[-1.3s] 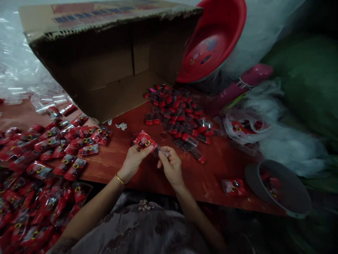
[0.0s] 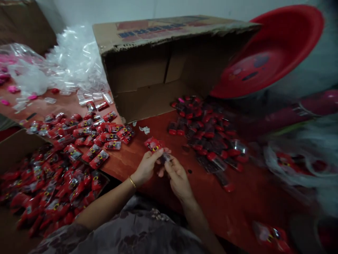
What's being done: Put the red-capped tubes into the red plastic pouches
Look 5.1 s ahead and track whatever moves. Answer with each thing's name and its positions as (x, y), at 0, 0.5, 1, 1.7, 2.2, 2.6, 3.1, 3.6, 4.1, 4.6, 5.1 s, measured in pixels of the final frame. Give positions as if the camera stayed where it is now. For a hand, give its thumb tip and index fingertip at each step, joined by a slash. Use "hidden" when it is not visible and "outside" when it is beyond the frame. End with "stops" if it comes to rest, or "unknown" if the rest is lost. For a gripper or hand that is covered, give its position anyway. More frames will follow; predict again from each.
red plastic pouch: hidden (162, 148) (162, 148) (179, 149) (181, 157) (183, 158) (182, 160) (177, 156) (180, 160) (172, 156) (165, 153)
red-capped tube: hidden hidden hidden (216, 178) (209, 174) (209, 181) (207, 183) (195, 180) (194, 183) (191, 178) (175, 165)
left hand: (166, 151)/(171, 153) (101, 132)/(114, 130) (165, 151)/(165, 145) (176, 155)/(172, 145) (185, 159)/(177, 160) (187, 158)/(177, 158) (185, 158)/(179, 160) (179, 154)/(177, 157) (183, 161)/(178, 164) unknown
right hand: (167, 160)/(163, 159) (194, 162)/(195, 160) (202, 179)/(203, 169) (182, 157)/(176, 162) (198, 172)/(201, 167) (211, 192)/(219, 183) (204, 184)/(206, 180) (192, 185)/(198, 176) (188, 186)/(190, 174) (184, 178)/(190, 166) (171, 166)/(175, 156)

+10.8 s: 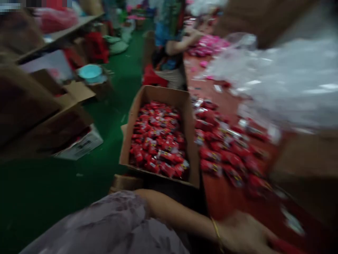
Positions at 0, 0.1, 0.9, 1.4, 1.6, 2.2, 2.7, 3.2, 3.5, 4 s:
red plastic pouch: hidden (281, 251) outside outside outside outside outside outside outside outside

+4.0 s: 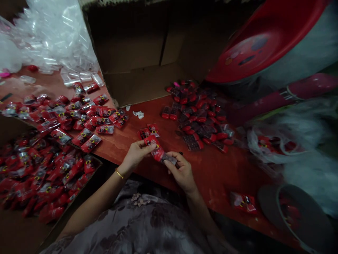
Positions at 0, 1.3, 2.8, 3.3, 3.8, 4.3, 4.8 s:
red plastic pouch: (154, 146) (147, 139) hidden hidden hidden hidden hidden
red-capped tube: (165, 157) (154, 145) hidden hidden hidden hidden hidden
red plastic pouch: hidden hidden hidden hidden (146, 136) (154, 133) (154, 134)
left hand: (158, 145)/(156, 145) (155, 143)/(157, 151) (87, 152)/(97, 151) (123, 137)/(125, 130) (124, 132)/(126, 128) (156, 132)/(154, 126) (155, 131)/(156, 131)
right hand: (165, 161)/(165, 157) (155, 150)/(155, 148) unknown

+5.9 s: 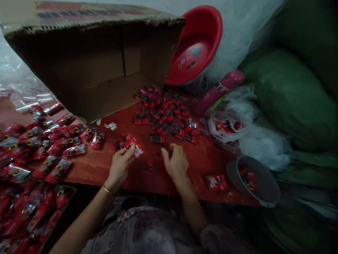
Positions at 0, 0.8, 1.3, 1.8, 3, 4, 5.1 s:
red plastic pouch: (134, 146) (141, 154) (136, 147) (128, 146) (118, 150) hidden hidden
red-capped tube: (171, 151) (152, 166) (146, 158) (132, 159) (123, 159) hidden hidden
left hand: (137, 146)/(134, 148) (144, 151)/(144, 153) (142, 150)/(143, 154) (135, 152)/(140, 154) (130, 149)/(136, 149) (23, 163)/(39, 156) (134, 146)/(131, 133)
right hand: (161, 149)/(166, 145) (156, 166)/(150, 166) (150, 157)/(145, 157) (138, 156)/(135, 161) (131, 160)/(129, 160) (147, 141)/(152, 134) (136, 144)/(132, 149)

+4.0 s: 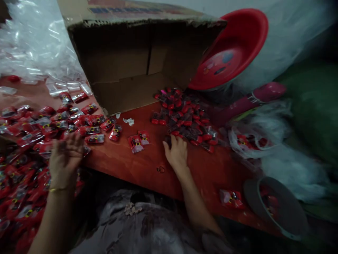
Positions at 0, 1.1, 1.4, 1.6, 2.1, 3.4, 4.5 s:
red plastic pouch: (143, 138) (150, 139) (153, 146) (156, 149) stops
red-capped tube: hidden (179, 152) (179, 152) (179, 152) (178, 154) (166, 159) hidden
left hand: (55, 142)/(69, 138) (153, 144)/(150, 131) (159, 147)/(155, 151) (162, 149)/(158, 148) (161, 142)/(156, 145) (170, 155)/(165, 152) (167, 153)/(166, 161)
right hand: (164, 142)/(169, 136) (155, 143)/(150, 147) (159, 149)/(157, 158) (162, 149)/(159, 156) (171, 152)/(181, 148) (172, 161)/(167, 159) unknown

